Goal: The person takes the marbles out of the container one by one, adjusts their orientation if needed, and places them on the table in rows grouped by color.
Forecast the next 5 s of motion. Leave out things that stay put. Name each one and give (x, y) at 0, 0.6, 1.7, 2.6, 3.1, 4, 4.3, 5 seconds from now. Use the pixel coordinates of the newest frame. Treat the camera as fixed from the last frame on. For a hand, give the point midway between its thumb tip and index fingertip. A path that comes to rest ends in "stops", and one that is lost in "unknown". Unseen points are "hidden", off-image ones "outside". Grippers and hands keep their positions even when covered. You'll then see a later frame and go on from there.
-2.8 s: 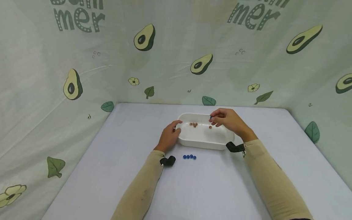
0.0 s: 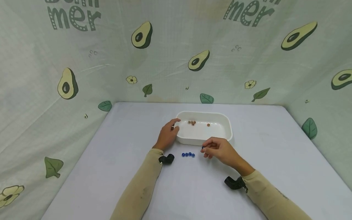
blue marble: (202, 148) (199, 154) stops
right hand: (205, 151) (200, 158) (197, 158) (198, 158) (202, 153) (212, 126) (211, 121) (210, 115)

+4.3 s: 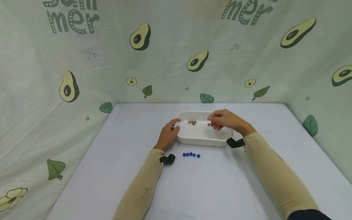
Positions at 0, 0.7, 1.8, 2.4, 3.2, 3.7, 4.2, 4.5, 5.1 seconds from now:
amber marble: (209, 125) (209, 125) (206, 123) (206, 123) (205, 124) (203, 123) (204, 119) (204, 117) (208, 118)
right hand: (211, 121) (211, 115) (207, 120) (208, 123) (206, 125) (205, 123) (204, 119) (205, 116) (210, 118)

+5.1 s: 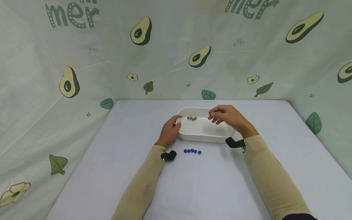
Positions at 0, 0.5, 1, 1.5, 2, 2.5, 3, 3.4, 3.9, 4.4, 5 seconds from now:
amber marble: (210, 115) (212, 124) (215, 130) (211, 141) (210, 149) (211, 152) stops
right hand: (212, 115) (215, 125) (217, 130) (213, 142) (212, 152) (213, 155) (212, 156) (212, 156) (212, 156) (213, 152) (214, 141)

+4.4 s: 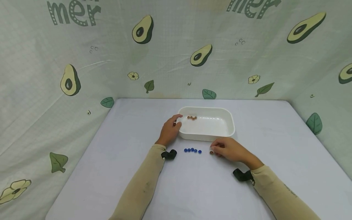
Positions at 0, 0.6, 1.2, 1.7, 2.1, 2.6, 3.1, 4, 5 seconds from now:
right hand: (214, 151) (215, 141) (215, 116) (207, 113) (201, 115) (199, 116) (199, 118) (196, 121) (198, 116)

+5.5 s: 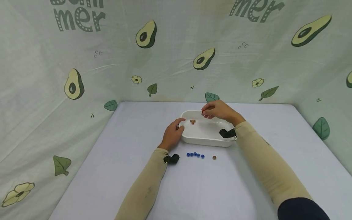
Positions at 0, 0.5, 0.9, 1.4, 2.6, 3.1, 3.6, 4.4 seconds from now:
amber marble: (203, 112) (205, 113) (209, 116) (215, 127) (220, 151) (220, 155) (218, 157) (217, 157)
right hand: (204, 112) (207, 113) (212, 116) (218, 128) (224, 154) (222, 158) (221, 160) (219, 160)

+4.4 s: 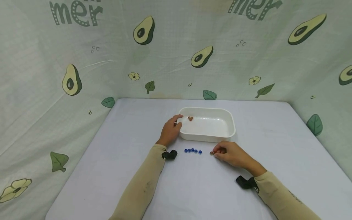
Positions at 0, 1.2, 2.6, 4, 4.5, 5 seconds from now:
right hand: (217, 156) (219, 141) (202, 108) (194, 117) (195, 120) (194, 122)

